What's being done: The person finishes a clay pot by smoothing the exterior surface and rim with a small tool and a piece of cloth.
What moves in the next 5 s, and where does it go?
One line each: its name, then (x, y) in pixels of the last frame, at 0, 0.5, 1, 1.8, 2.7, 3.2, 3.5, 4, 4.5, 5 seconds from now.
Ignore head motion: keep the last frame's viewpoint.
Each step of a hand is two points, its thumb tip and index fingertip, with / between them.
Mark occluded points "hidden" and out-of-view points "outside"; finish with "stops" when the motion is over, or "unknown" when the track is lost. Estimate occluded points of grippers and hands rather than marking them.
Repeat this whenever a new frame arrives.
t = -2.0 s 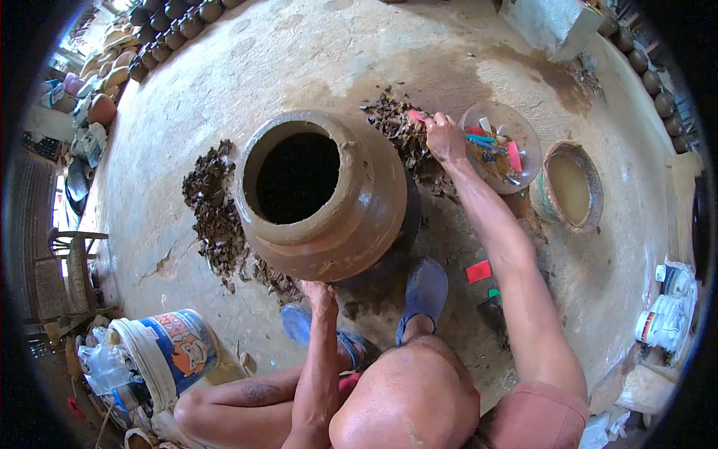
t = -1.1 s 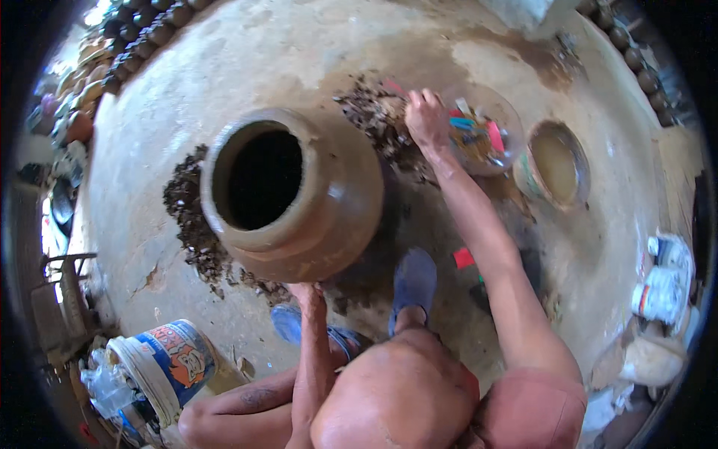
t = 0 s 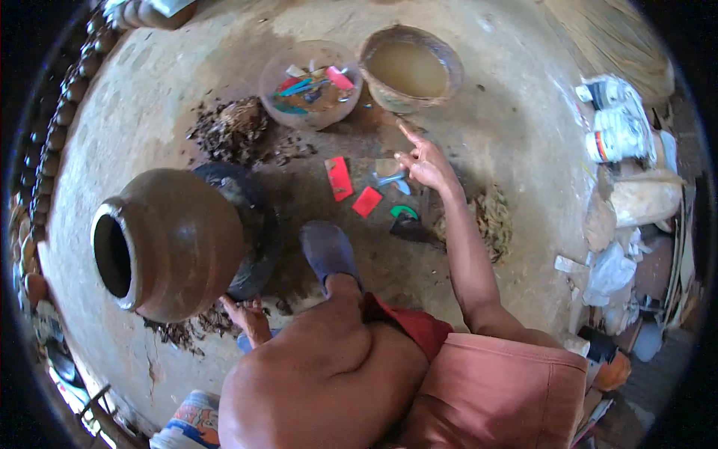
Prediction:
dark round pottery wheel: (247, 229) (247, 229) (247, 229) (247, 229) (247, 229) (247, 229) (247, 229) (252, 229) (252, 242) (256, 255)
crumpled muddy cloth: (485, 224) (471, 225) (477, 226) (351, 235) stops
small pale blue smoothing tool: (402, 186) (402, 186) (402, 186) (409, 181) (291, 145) (181, 123) (145, 198) (137, 188) (155, 210) (152, 217)
left hand: (219, 297)/(223, 290) (217, 295)/(221, 288) (222, 298)/(228, 292) (231, 290)/(238, 285) (258, 302)/(245, 300) (192, 297)/(195, 291) (207, 289)/(211, 284) (215, 288)/(221, 283) (219, 289)/(225, 285) (245, 288)/(259, 283)
right hand: (398, 157)/(401, 124) (463, 245)/(480, 221) (491, 236)/(498, 222) (410, 183)/(416, 181) (304, 100)/(305, 100) (196, 120)/(180, 118) (176, 182)/(147, 187) (169, 176)/(139, 181) (188, 199)/(157, 203) (181, 198)/(152, 211)

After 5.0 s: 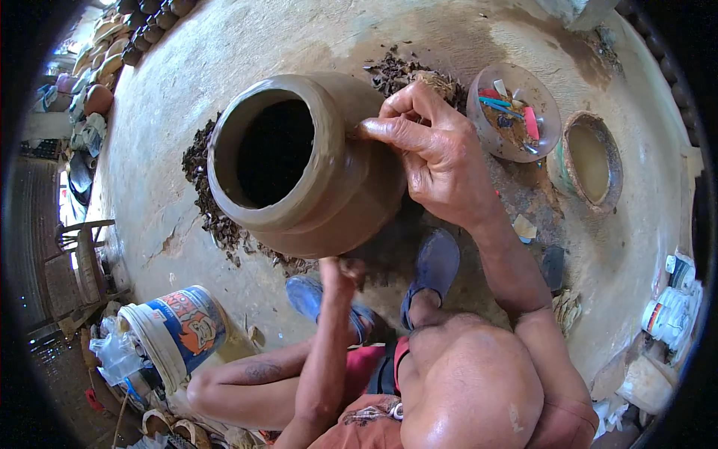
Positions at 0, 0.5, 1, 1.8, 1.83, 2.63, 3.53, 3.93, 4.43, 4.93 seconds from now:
brown clay pot: (306, 165) (309, 169) (311, 165) (311, 172) (311, 171) (315, 167) (308, 175) (322, 168) (332, 168) (320, 173)
dark round pottery wheel: (390, 230) (387, 237) (384, 237) (372, 247) (372, 248) (377, 239) (375, 241) (375, 244) (375, 244) (361, 248)
small pale blue smoothing tool: (355, 131) (364, 145) (358, 145) (349, 183) (349, 186) (376, 156) (362, 192) (365, 204) (379, 204) (371, 210)
left hand: (330, 239)/(343, 241) (334, 236)/(350, 235) (331, 236)/(351, 237) (303, 228)/(307, 228) (302, 228)/(306, 228) (357, 244)/(376, 250) (340, 238)/(351, 232) (322, 227)/(334, 222) (311, 231)/(324, 226) (319, 225)/(335, 225)
right hand: (397, 138)/(362, 126) (408, 163)/(382, 144) (400, 164)/(376, 145) (394, 204)/(360, 181) (392, 208)/(359, 186) (410, 168)/(397, 153) (388, 204)/(375, 191) (387, 216)/(377, 204) (381, 216)/(372, 205) (388, 219)/(378, 210)

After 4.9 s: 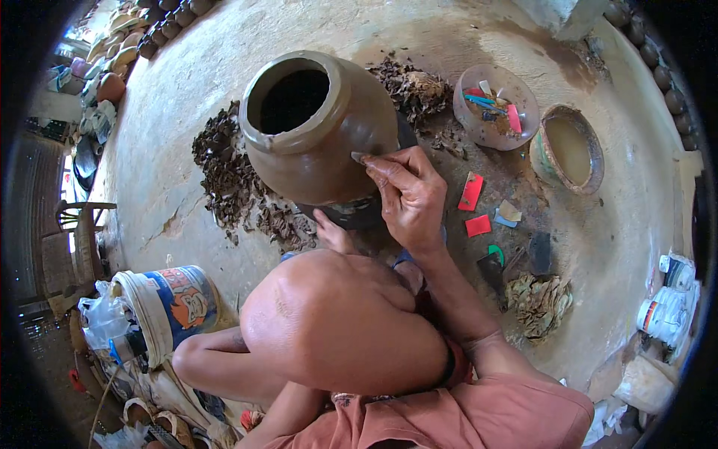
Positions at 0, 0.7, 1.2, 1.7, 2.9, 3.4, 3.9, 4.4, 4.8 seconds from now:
brown clay pot: (319, 128) (315, 122) (322, 122) (329, 120) (318, 120) (314, 125) (314, 124) (297, 135) (282, 151)
dark round pottery wheel: (350, 211) (339, 210) (342, 208) (338, 210) (351, 207) (342, 210) (356, 206) (385, 152) (368, 195)
small pale blue smoothing tool: (359, 157) (364, 155) (360, 149) (354, 129) (378, 112) (354, 148) (367, 105) (344, 169) (383, 82)
left hand: (313, 204)/(327, 209) (340, 215)/(362, 226) (304, 233)/(325, 236) (304, 243)/(325, 243) (290, 196)/(307, 198) (323, 213)/(340, 213) (319, 201)/(336, 204) (298, 196)/(317, 191) (280, 180)/(296, 175)
right hand: (374, 168)/(365, 156) (381, 166)/(374, 155) (370, 163)/(365, 151) (371, 146)/(368, 133) (394, 131)/(388, 119) (375, 161)/(367, 145) (388, 114)/(381, 102) (367, 183)/(359, 170) (397, 94)/(392, 82)

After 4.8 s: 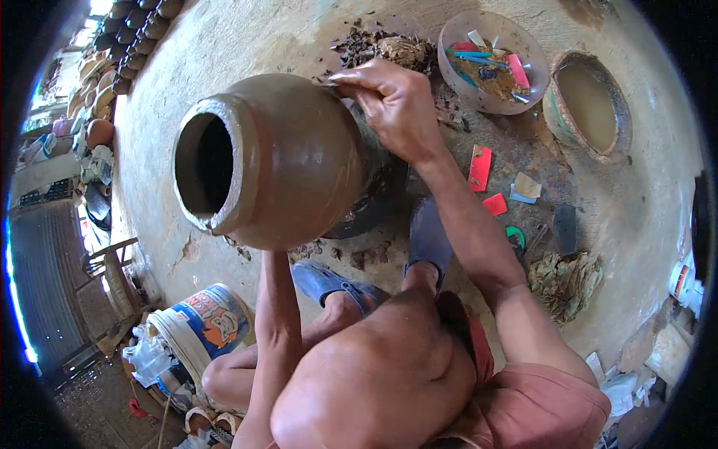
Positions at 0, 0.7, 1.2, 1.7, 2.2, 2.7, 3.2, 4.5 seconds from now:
brown clay pot: (271, 162) (257, 175) (256, 176) (258, 173) (263, 172) (258, 178) (256, 174) (239, 180)
dark round pottery wheel: (372, 185) (352, 140) (357, 141) (360, 145) (369, 145) (363, 148) (364, 149) (351, 156)
small pale blue smoothing tool: (331, 84) (326, 142) (323, 164) (335, 169) (341, 170) (351, 166) (346, 171) (339, 180)
left hand: (276, 191)/(293, 180) (284, 217)/(300, 207) (283, 218)/(304, 208) (299, 215)/(321, 206) (319, 224)/(339, 215) (327, 226)/(345, 217) (342, 227)/(359, 217) (293, 217)/(304, 205)
right hand: (354, 92)/(342, 81) (361, 150)/(341, 132) (362, 171)/(341, 153) (367, 180)/(355, 160) (371, 181)/(352, 164) (376, 181)/(362, 163) (371, 186)/(358, 169) (364, 199)/(355, 179)

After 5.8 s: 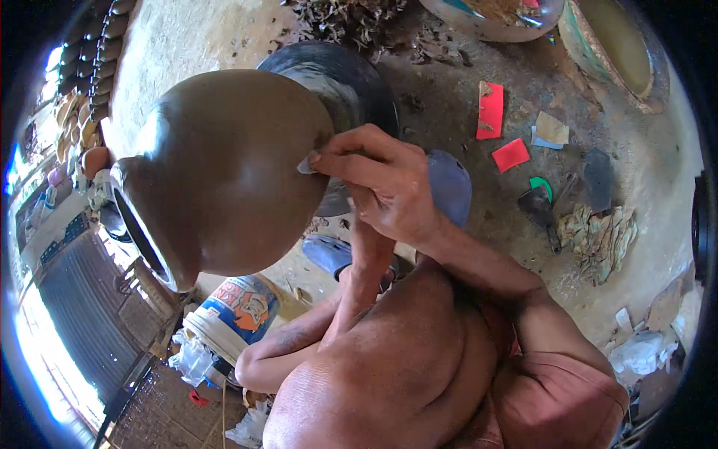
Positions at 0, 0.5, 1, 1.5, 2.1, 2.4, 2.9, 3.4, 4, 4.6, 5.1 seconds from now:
brown clay pot: (223, 174) (224, 171) (219, 173) (217, 179) (221, 176) (210, 180) (214, 177) (213, 172) (221, 173) (215, 176) (210, 181)
dark round pottery wheel: (342, 112) (342, 111) (333, 114) (332, 115) (335, 111) (325, 110) (329, 109) (330, 109) (335, 108) (327, 108) (319, 108)
small pale blue smoothing tool: (307, 165) (317, 161) (312, 172) (320, 164) (325, 155) (310, 155) (324, 149) (322, 153) (333, 145) (329, 139) (319, 142)
left hand: (336, 196)/(353, 176) (318, 201)/(337, 182) (320, 207)/(339, 182) (328, 199)/(349, 181) (329, 203)/(360, 182) (286, 200)/(304, 182) (289, 194)/(301, 177) (279, 192)/(303, 172) (301, 200)/(315, 187) (322, 202)/(343, 189) (307, 206)/(324, 193)
right hand: (347, 173)/(320, 165) (355, 169)/(330, 161) (349, 184)/(330, 171) (359, 172)/(335, 166) (358, 167)/(336, 159) (347, 169)/(325, 157) (359, 158)/(336, 149) (354, 165)/(333, 154) (360, 158)/(340, 149) (368, 150)/(347, 138) (357, 152)/(336, 141)

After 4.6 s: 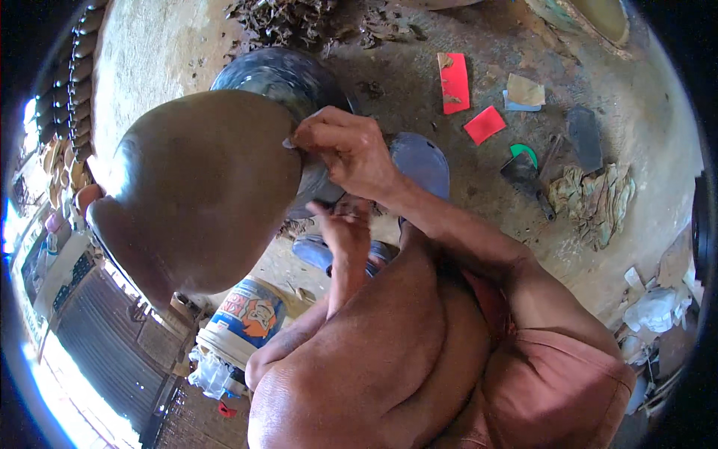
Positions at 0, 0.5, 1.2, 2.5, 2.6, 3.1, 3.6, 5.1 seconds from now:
small pale blue smoothing tool: (288, 143) (280, 147) (295, 139) (299, 132) (296, 132) (286, 132) (295, 123) (295, 118)
left hand: (303, 202)/(323, 184) (289, 208)/(306, 191) (307, 199)/(336, 188) (285, 208)/(304, 192) (310, 198)/(336, 183) (310, 199)/(338, 185) (305, 199)/(329, 188) (302, 195)/(331, 181)
right hand: (330, 146)/(305, 139) (321, 149)/(296, 143) (331, 144)/(308, 137) (330, 138)/(307, 132) (327, 137)/(307, 130) (312, 140)/(300, 131) (317, 131)/(306, 121) (316, 127)/(302, 115)

